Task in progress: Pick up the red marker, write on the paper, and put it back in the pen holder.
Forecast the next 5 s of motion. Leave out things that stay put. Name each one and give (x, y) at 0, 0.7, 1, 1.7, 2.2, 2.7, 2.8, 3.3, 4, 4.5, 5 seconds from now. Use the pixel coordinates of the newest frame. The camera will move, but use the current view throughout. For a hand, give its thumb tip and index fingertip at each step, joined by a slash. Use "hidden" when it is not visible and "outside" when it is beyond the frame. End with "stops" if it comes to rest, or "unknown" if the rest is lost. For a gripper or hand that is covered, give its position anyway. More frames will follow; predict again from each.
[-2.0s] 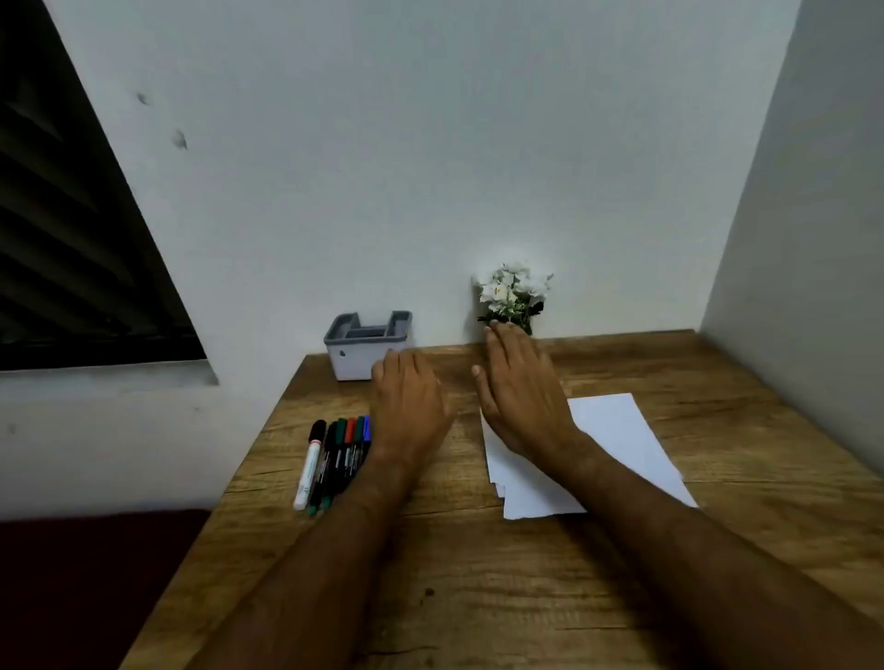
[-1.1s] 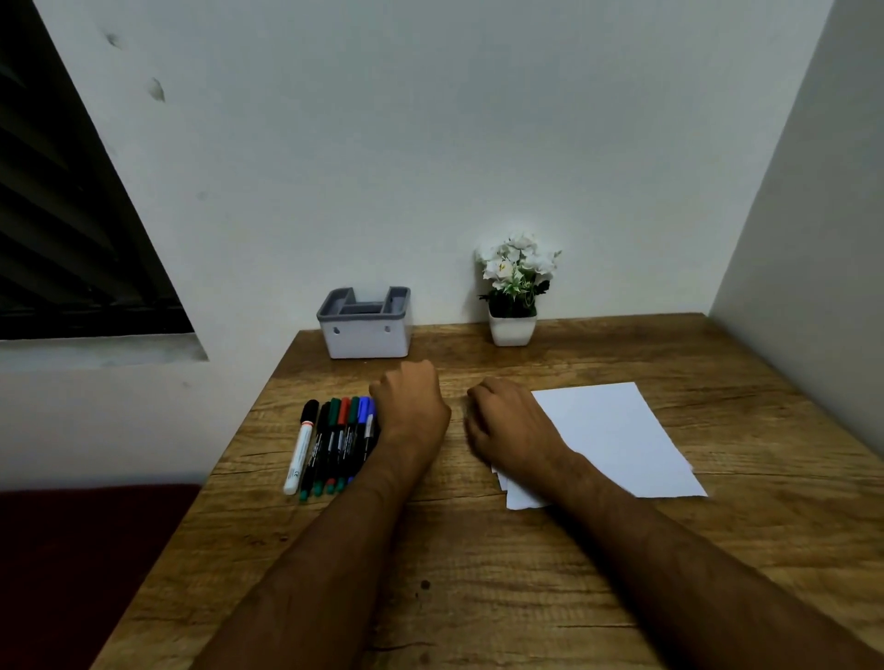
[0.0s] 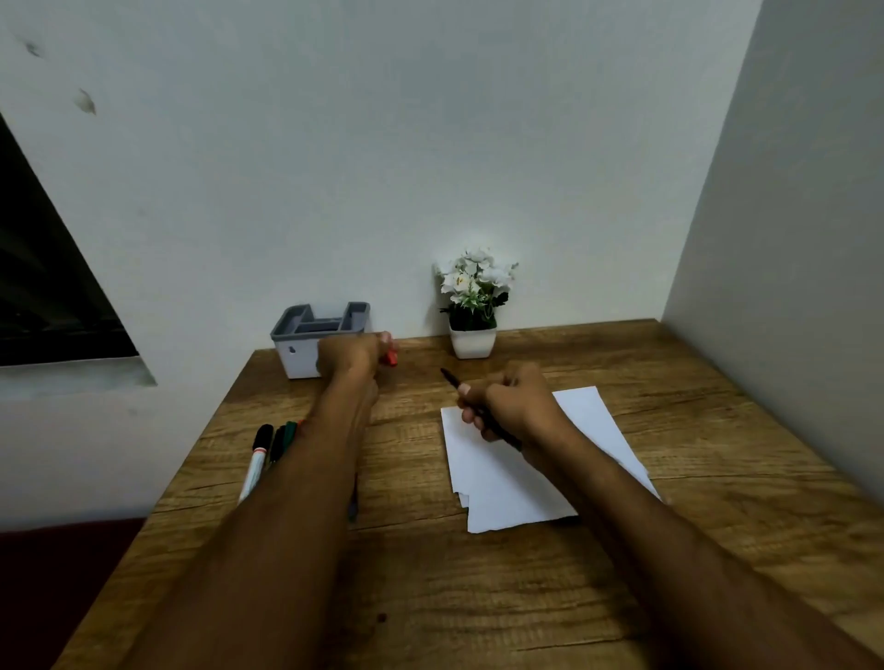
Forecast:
red marker: (483, 412) (510, 370) (532, 415) (507, 405) (495, 412) (492, 417) (491, 416) (494, 411) (498, 408) (499, 408) (516, 393)
red marker cap: (391, 351) (460, 384) (449, 384) stops
left hand: (389, 344)/(387, 350) (453, 370)/(448, 368) (456, 417)/(458, 413) (445, 439)/(463, 427) (446, 444)/(460, 418) (448, 442)/(462, 417) (448, 443)/(462, 416) (452, 441)/(462, 417) (447, 440)/(463, 416) (447, 441)/(461, 416) (440, 431)/(452, 409)
right hand: (465, 387)/(458, 408) (497, 389)/(499, 370) (501, 396)/(507, 404) (478, 424)/(471, 422) (467, 432)/(458, 435) (461, 437)/(453, 443) (460, 436)/(452, 444) (466, 432)/(458, 443) (471, 430)/(466, 442) (471, 426)/(467, 438) (484, 398)/(476, 416)

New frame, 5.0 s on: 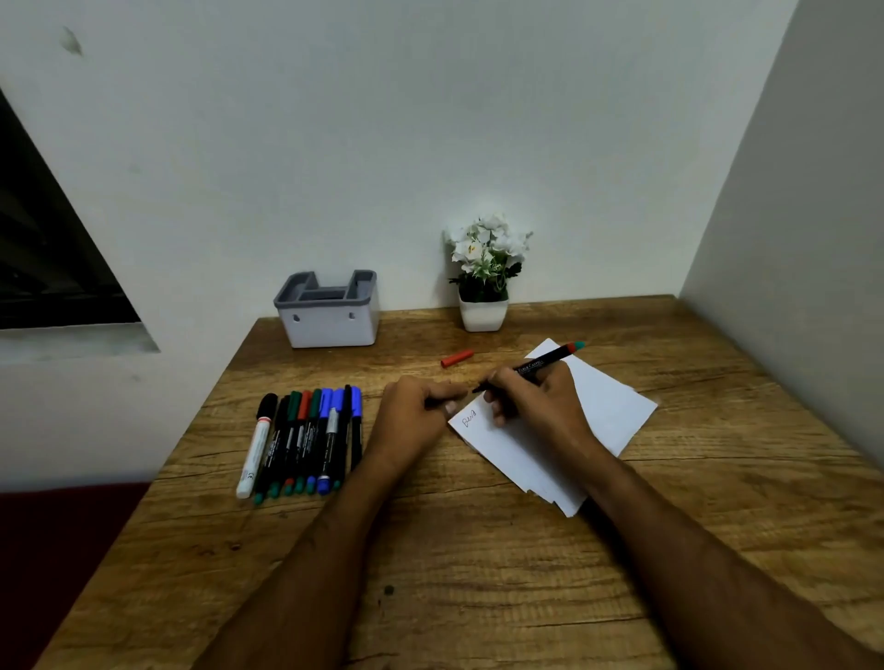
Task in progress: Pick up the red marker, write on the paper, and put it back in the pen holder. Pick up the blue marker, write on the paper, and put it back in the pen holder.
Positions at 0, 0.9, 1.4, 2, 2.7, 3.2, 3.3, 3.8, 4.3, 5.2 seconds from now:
red marker: (529, 367) (543, 333) (543, 332) (525, 344) (491, 344) (389, 308) (364, 286) (348, 265) (358, 279) (358, 279)
red marker cap: (457, 358) (463, 345) (466, 337) (469, 347) (454, 337) (356, 274) (340, 247) (341, 234) (361, 267) (361, 267)
blue marker: (356, 430) (356, 430) (356, 430) (356, 430) (356, 430) (356, 430) (356, 430) (356, 430) (356, 430) (381, 442)
blue marker cap: (356, 402) (356, 402) (356, 402) (356, 402) (356, 402) (356, 402) (356, 402) (356, 402) (356, 402) (405, 378)
left hand: (448, 405)/(461, 383) (457, 354)/(472, 359) (457, 327)/(459, 322) (468, 350)/(464, 342) (444, 339)/(441, 331) (371, 282)/(359, 271) (353, 258)/(340, 246) (349, 242)/(335, 222) (339, 275)/(333, 261) (398, 378)/(385, 372)
right hand: (496, 372)/(486, 390) (516, 336)/(513, 340) (519, 330)/(514, 327) (505, 341)/(503, 334) (486, 340)/(477, 336) (416, 353)/(419, 326) (409, 352)/(409, 319) (386, 321)/(383, 311) (387, 331)/(388, 326) (420, 373)/(417, 358)

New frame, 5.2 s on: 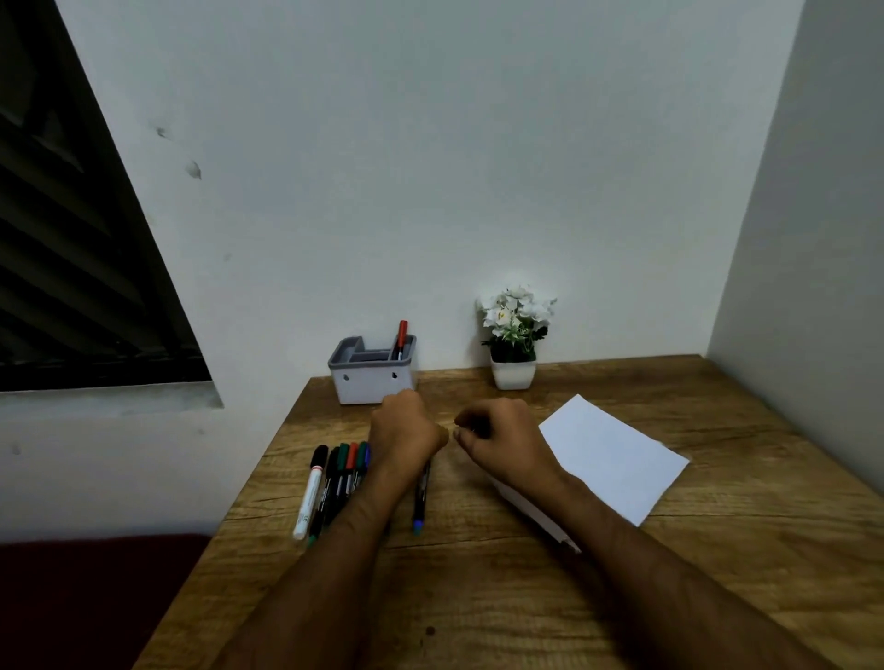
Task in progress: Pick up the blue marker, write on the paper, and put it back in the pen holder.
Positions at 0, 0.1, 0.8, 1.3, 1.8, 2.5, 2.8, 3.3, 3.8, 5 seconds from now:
blue marker: (421, 490) (453, 470) (523, 423) (564, 418) (560, 415) (547, 433) (546, 436) (542, 437) (547, 432) (549, 431)
blue marker cap: (442, 431) (447, 429) (450, 385) (497, 428) stops
left hand: (436, 431)/(424, 426) (441, 415)/(436, 414) (451, 374)/(441, 386) (500, 407)/(489, 411) (491, 454)/(502, 448) (498, 473)/(501, 445) stops
right hand: (456, 427)/(453, 413) (458, 420)/(459, 416) (519, 414)/(517, 436) (561, 406)/(543, 387) (534, 425)/(533, 433) (524, 449)/(517, 447) (520, 455)/(513, 459) (517, 455)/(511, 459) (520, 449)/(514, 454) (524, 445)/(519, 448)

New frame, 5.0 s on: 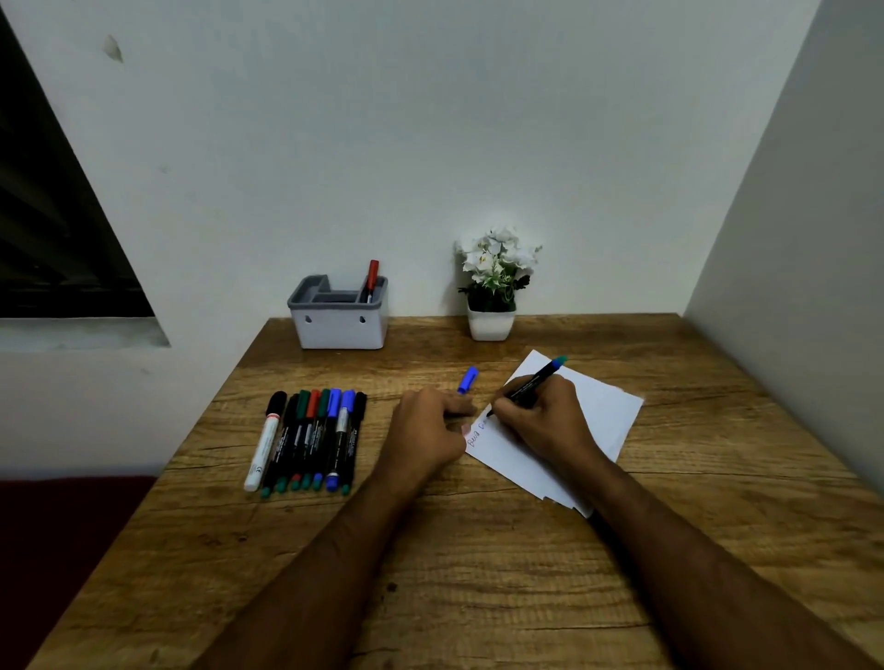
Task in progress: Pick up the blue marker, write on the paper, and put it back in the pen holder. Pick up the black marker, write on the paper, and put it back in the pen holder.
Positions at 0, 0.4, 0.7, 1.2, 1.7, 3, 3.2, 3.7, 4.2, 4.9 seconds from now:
blue marker: (528, 385) (557, 371) (554, 369) (546, 372) (526, 375) (366, 254) (364, 243) (381, 282) stops
blue marker cap: (468, 380) (468, 380) (474, 371) (463, 376) (479, 355) (357, 216) (357, 204) (382, 273) stops
black marker: (354, 442) (354, 442) (354, 442) (354, 442) (354, 442) (354, 442) (354, 442) (354, 442) (354, 442) (403, 408)
left hand: (464, 425)/(474, 397) (462, 391)/(467, 378) (475, 368)/(465, 363) (462, 359)/(465, 363) (472, 355)/(477, 348) (365, 235)/(350, 213) (364, 221)/(351, 202) (367, 274)/(362, 263) (369, 381)/(362, 375) (374, 395)/(375, 385)
right hand: (499, 399)/(493, 402) (518, 371)/(514, 367) (535, 363)/(521, 359) (536, 362)/(523, 353) (520, 370)/(512, 360) (414, 344)/(404, 310) (410, 334)/(401, 305) (409, 336)/(398, 308) (418, 369)/(405, 345) (437, 386)/(424, 361)

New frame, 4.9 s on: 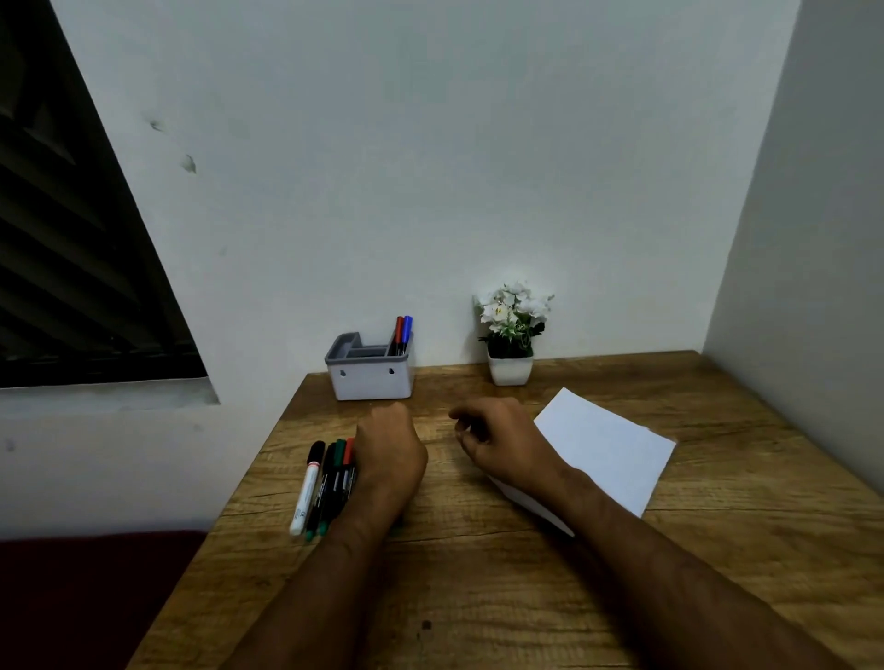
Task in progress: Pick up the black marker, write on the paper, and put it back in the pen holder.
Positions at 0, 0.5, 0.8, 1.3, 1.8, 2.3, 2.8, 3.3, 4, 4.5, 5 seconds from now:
black marker: (431, 447) (464, 426) (492, 419) (529, 416) (555, 406) (573, 407) (559, 427) (555, 429) (558, 423) stops
black marker cap: hidden (450, 379) (465, 375) (465, 397) (487, 437) stops
left hand: (404, 440)/(404, 431) (445, 387)/(450, 387) (462, 370)/(466, 373) (476, 381)/(468, 379) (494, 422)/(490, 420) (507, 466)/(515, 434) (507, 475)/(511, 439) stops
right hand: (461, 429)/(448, 407) (462, 399)/(460, 410) (479, 398)/(471, 410) (516, 396)/(506, 410) (552, 388)/(531, 377) (545, 419)/(546, 421) (534, 443)/(526, 442) (529, 444)/(526, 445) (532, 439)/(529, 442) stops

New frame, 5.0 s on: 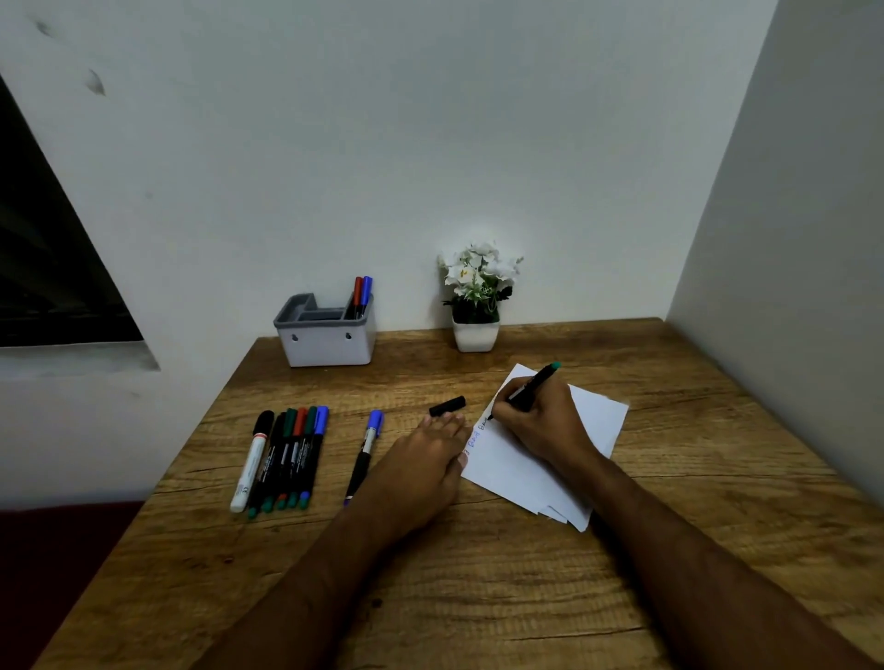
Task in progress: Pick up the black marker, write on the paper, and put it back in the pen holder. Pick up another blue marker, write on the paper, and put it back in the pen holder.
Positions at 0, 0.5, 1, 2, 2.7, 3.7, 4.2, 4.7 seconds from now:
black marker: (525, 390) (533, 383) (541, 377) (507, 385) (472, 357) (349, 268) (359, 294) (359, 294)
black marker cap: (447, 406) (447, 406) (448, 393) (449, 362) (433, 336) (344, 242) (359, 284) (359, 284)
left hand: (467, 447)/(475, 410) (467, 439)/(471, 406) (457, 407)/(466, 400) (451, 355)/(447, 346) (432, 334)/(426, 322) (352, 251)/(340, 235) (348, 285)/(343, 274) (399, 410)/(369, 397)
right hand: (498, 404)/(494, 408) (503, 389)/(501, 384) (506, 379)/(506, 376) (494, 373)/(481, 365) (449, 348)/(452, 349) (399, 332)/(388, 321) (398, 341)/(389, 325) (415, 373)/(406, 353)

